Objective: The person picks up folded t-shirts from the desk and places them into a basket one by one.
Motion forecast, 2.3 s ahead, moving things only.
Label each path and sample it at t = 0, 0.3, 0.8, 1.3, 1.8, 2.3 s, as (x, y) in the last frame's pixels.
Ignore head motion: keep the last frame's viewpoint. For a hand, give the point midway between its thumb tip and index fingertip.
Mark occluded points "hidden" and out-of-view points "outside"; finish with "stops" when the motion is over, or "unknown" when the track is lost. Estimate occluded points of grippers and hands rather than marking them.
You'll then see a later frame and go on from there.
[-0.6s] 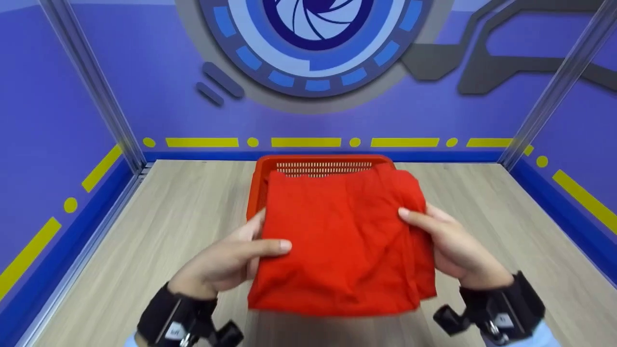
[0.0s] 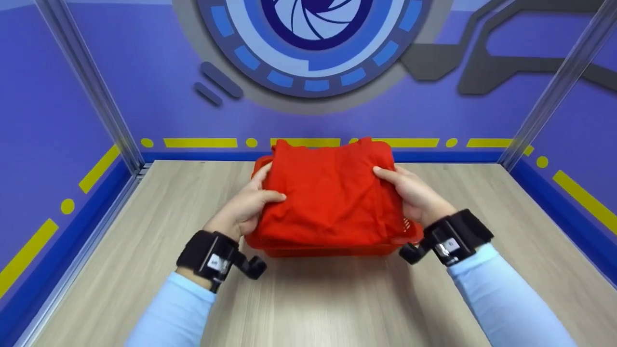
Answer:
folded red t-shirt: (331, 195) (326, 192) (323, 201) (323, 206) stops
left hand: (286, 183) (284, 187) (281, 199) (286, 205) (287, 213) (285, 213)
right hand: (375, 170) (365, 168) (360, 182) (363, 183) (356, 212) (357, 214)

